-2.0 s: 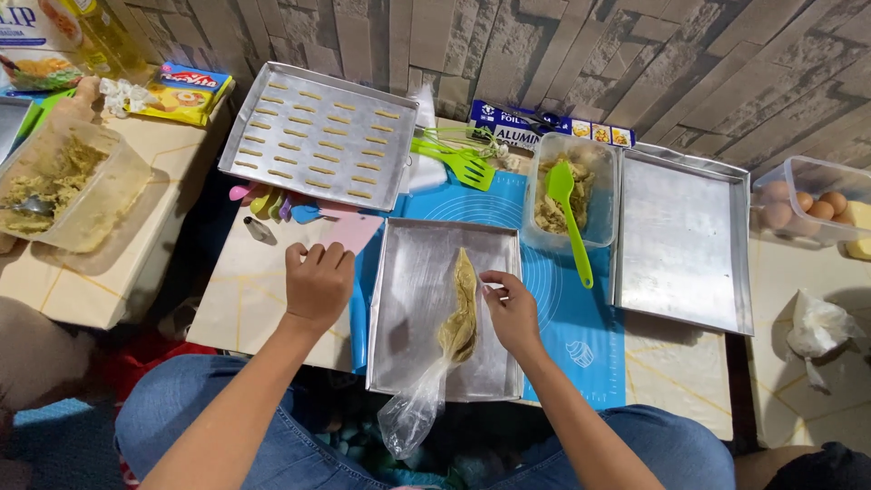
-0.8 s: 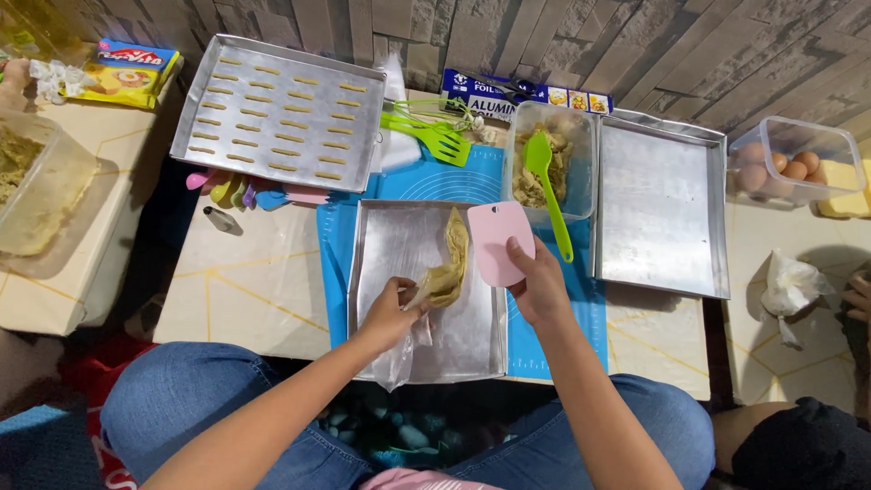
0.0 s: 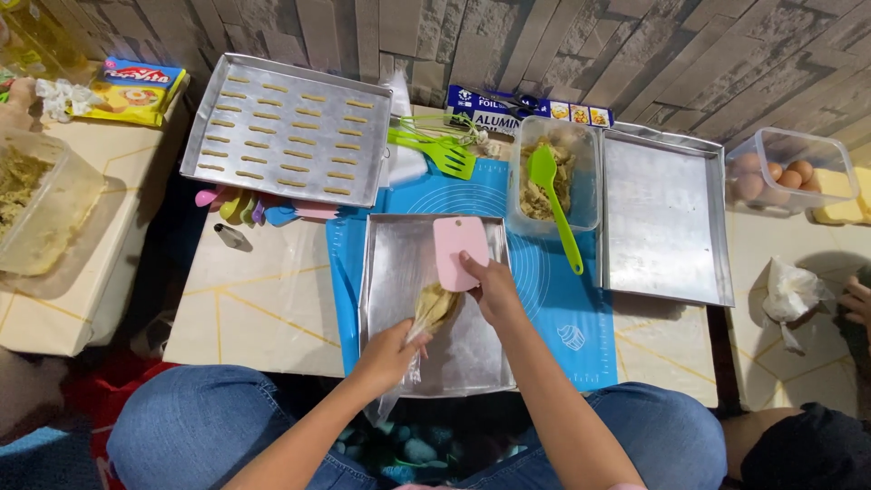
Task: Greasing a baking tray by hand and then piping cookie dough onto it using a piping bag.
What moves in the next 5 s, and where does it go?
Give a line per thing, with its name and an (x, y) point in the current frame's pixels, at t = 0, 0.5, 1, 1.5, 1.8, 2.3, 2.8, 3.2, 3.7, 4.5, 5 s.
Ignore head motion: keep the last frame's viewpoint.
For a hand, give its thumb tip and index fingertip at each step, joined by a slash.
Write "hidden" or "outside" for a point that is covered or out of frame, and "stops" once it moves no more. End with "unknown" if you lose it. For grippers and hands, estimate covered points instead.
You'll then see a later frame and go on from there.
pink plastic dough scraper: (461, 252) (427, 287) (398, 347) (400, 326) (409, 305) (404, 335) (404, 307) (414, 310) (408, 310) (415, 313) (436, 291)
clear piping bag of cookie dough: (434, 305) (439, 264) (426, 302) (419, 284) (425, 269) (420, 290) (422, 271) (427, 271) (424, 270) (421, 274) (421, 278)
left hand: (422, 335)/(426, 338) (417, 333)/(413, 343) (414, 361)/(411, 357) (415, 358)/(413, 346) (419, 372)/(410, 349) (419, 360)/(425, 366) (411, 353)/(419, 361) (421, 351)/(418, 346) (422, 349)/(426, 373) (428, 362)/(432, 362) (419, 346)/(416, 355)
right hand: (462, 254)/(466, 257) (438, 307)/(447, 292) (422, 348)/(410, 348) (425, 325)/(419, 327) (424, 315)/(423, 307) (427, 334)/(424, 336) (424, 303)/(421, 310) (428, 321)/(427, 317) (430, 307)/(425, 309) (433, 306)/(423, 309) (447, 301)/(441, 294)

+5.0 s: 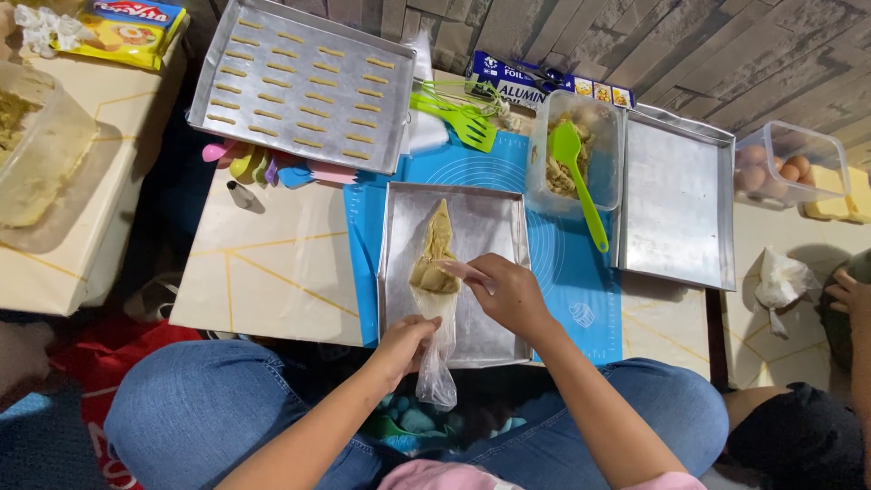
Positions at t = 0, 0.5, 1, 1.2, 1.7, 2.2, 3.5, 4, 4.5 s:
pink plastic dough scraper: (460, 269) (429, 312) (441, 282) (439, 286) (419, 301) (421, 304) (436, 295) (434, 317) (427, 296)
left hand: (435, 324)/(431, 333) (427, 331)/(423, 329) (422, 331)/(417, 322) (436, 314)/(419, 319) (435, 327)/(428, 321) (435, 327)/(428, 321) (437, 334)/(419, 323) (423, 317)/(420, 318) (428, 324)/(424, 324)
right hand: (470, 280)/(466, 273) (455, 316)/(445, 318) (454, 291)/(452, 287) (459, 290)/(455, 296) (442, 296)/(435, 300) (441, 305)/(433, 310) (463, 294)/(451, 294) (451, 311)/(441, 308) (443, 292)/(441, 296)

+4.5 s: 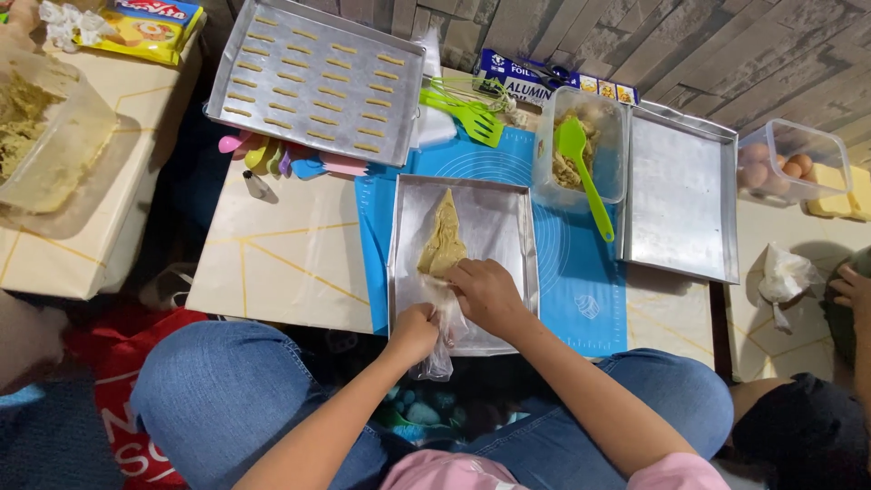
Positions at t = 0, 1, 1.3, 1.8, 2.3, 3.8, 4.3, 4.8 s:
pink plastic dough scraper: (437, 280) (485, 262) (473, 276) (522, 262) (509, 266) (525, 217) stops
clear piping bag of cookie dough: (444, 244) (445, 244) (445, 244) (444, 247) (444, 249) (456, 258) (472, 258) (488, 266)
left hand: (437, 311)/(432, 312) (460, 307)/(431, 309) (455, 318)/(445, 323) (451, 300)/(440, 304) (448, 275)/(438, 289) (444, 314)/(441, 330) (452, 331)/(450, 347) (453, 339)/(453, 356)
right hand: (452, 278)/(450, 282) (483, 272)/(480, 263) (466, 286)/(457, 279) (506, 273)/(525, 230) (500, 276)/(511, 239) (444, 274)/(441, 259) (470, 278)/(448, 247) (488, 246)/(473, 245)

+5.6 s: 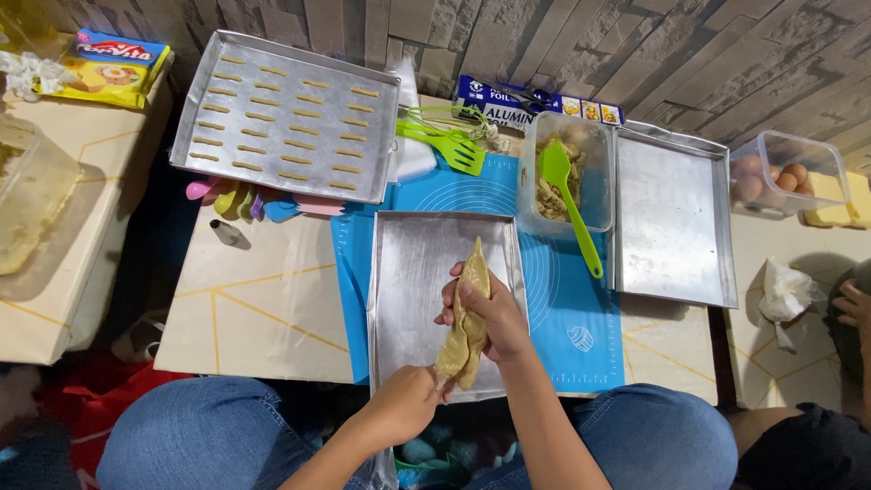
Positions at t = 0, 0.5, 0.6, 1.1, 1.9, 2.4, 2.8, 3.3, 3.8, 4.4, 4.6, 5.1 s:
pink plastic dough scraper: (484, 317) (484, 317) (484, 317) (484, 317) (484, 317) (484, 317) (484, 317) (451, 307) (459, 302) (382, 327) (378, 330) (365, 339)
clear piping bag of cookie dough: (468, 313) (432, 292) (440, 285) (448, 281) (450, 281) (458, 284) (455, 280) (432, 288) (434, 284) (440, 280) (438, 281) (432, 281)
left hand: (437, 391)/(439, 406) (431, 354)/(435, 370) (425, 356)/(432, 369) (430, 356)/(435, 357) (420, 330)/(429, 352) (439, 340)/(426, 328) (411, 322)/(420, 332) (396, 331)/(395, 323) (411, 331)/(407, 331) (426, 345)/(425, 337) (421, 354)/(427, 349) (427, 354)/(430, 356)
right hand: (463, 285)/(455, 271) (431, 318)/(411, 284) (433, 307)/(420, 274) (454, 281)/(429, 274) (487, 289)/(433, 249) (467, 268)/(442, 264) (452, 267)/(456, 259) (458, 323)/(485, 265) (465, 339)/(496, 285) (441, 348)/(420, 336) (442, 343)/(414, 335) (435, 329)/(423, 329)

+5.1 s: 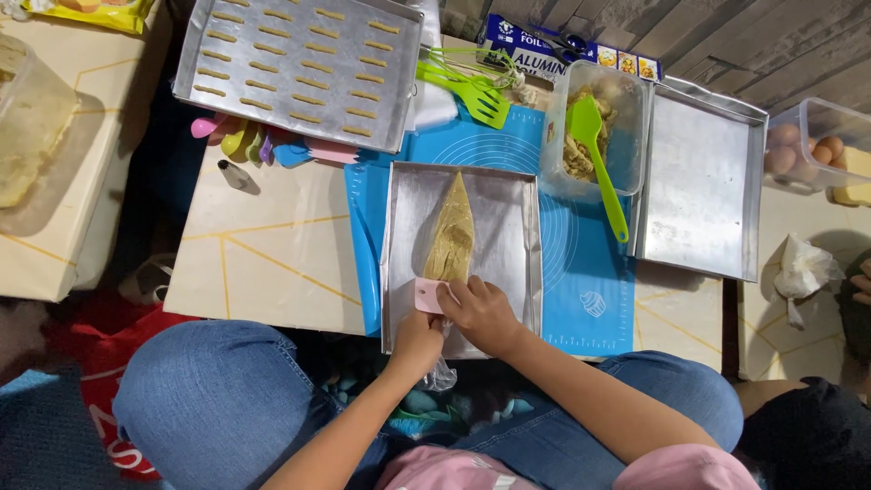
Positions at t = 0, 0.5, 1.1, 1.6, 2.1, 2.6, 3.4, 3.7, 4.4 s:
pink plastic dough scraper: (433, 295) (438, 290) (433, 284) (438, 284) (453, 273) (433, 290) (454, 272) (424, 287) (511, 259)
left hand: (444, 314)/(446, 315) (438, 314)/(449, 324) (452, 320)/(454, 309) (445, 315)/(451, 318) (440, 311)/(436, 306) (440, 310)/(452, 320) (451, 323)/(444, 309) (430, 332)/(439, 319) (451, 308)/(418, 277)
right hand: (455, 289)/(443, 288) (455, 298)/(446, 299) (451, 284)/(447, 284) (459, 289)/(455, 294) (475, 273)/(467, 271) (452, 291)/(443, 290) (466, 270)/(463, 277) (440, 289)/(437, 282) (517, 262)/(524, 214)

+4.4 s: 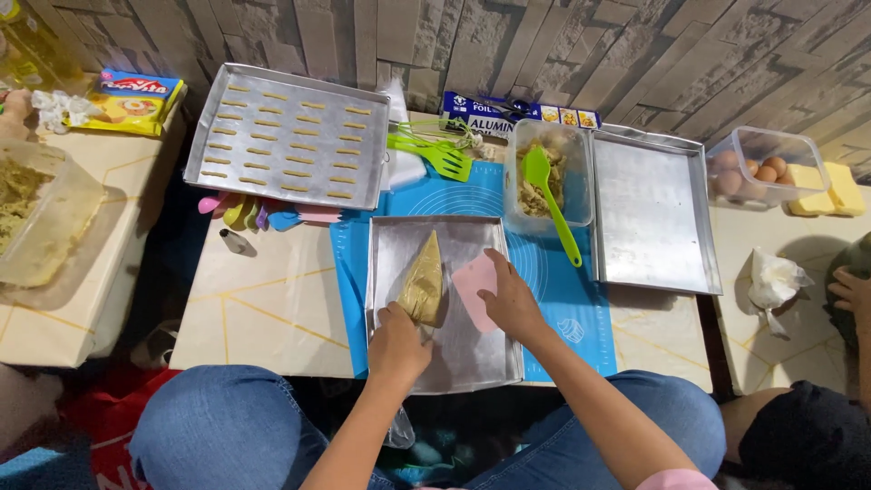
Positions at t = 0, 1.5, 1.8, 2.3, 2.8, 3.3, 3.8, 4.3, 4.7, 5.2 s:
pink plastic dough scraper: (476, 290) (499, 288) (499, 288) (499, 288) (489, 294) (474, 234) (458, 164) stops
clear piping bag of cookie dough: (423, 283) (461, 276) (465, 282) (450, 288) (375, 234) (336, 239) (344, 240) (352, 250) (392, 270) (432, 289)
left hand: (427, 341)/(395, 315) (437, 318)/(424, 341) (442, 341)/(437, 351) (447, 346)/(448, 351) (369, 262)/(389, 287) (333, 263)/(330, 300) (348, 272)/(366, 279) (356, 284)/(352, 308) (396, 317)/(385, 329) (424, 348)/(428, 352)
right hand: (484, 294)/(487, 250) (457, 270)/(441, 259) (451, 286)/(444, 271) (461, 274)/(429, 273) (493, 303)/(528, 269) (489, 247)/(499, 243) (474, 206)/(490, 192) (501, 296)/(516, 272) (493, 285)/(500, 277) (435, 286)/(415, 273)

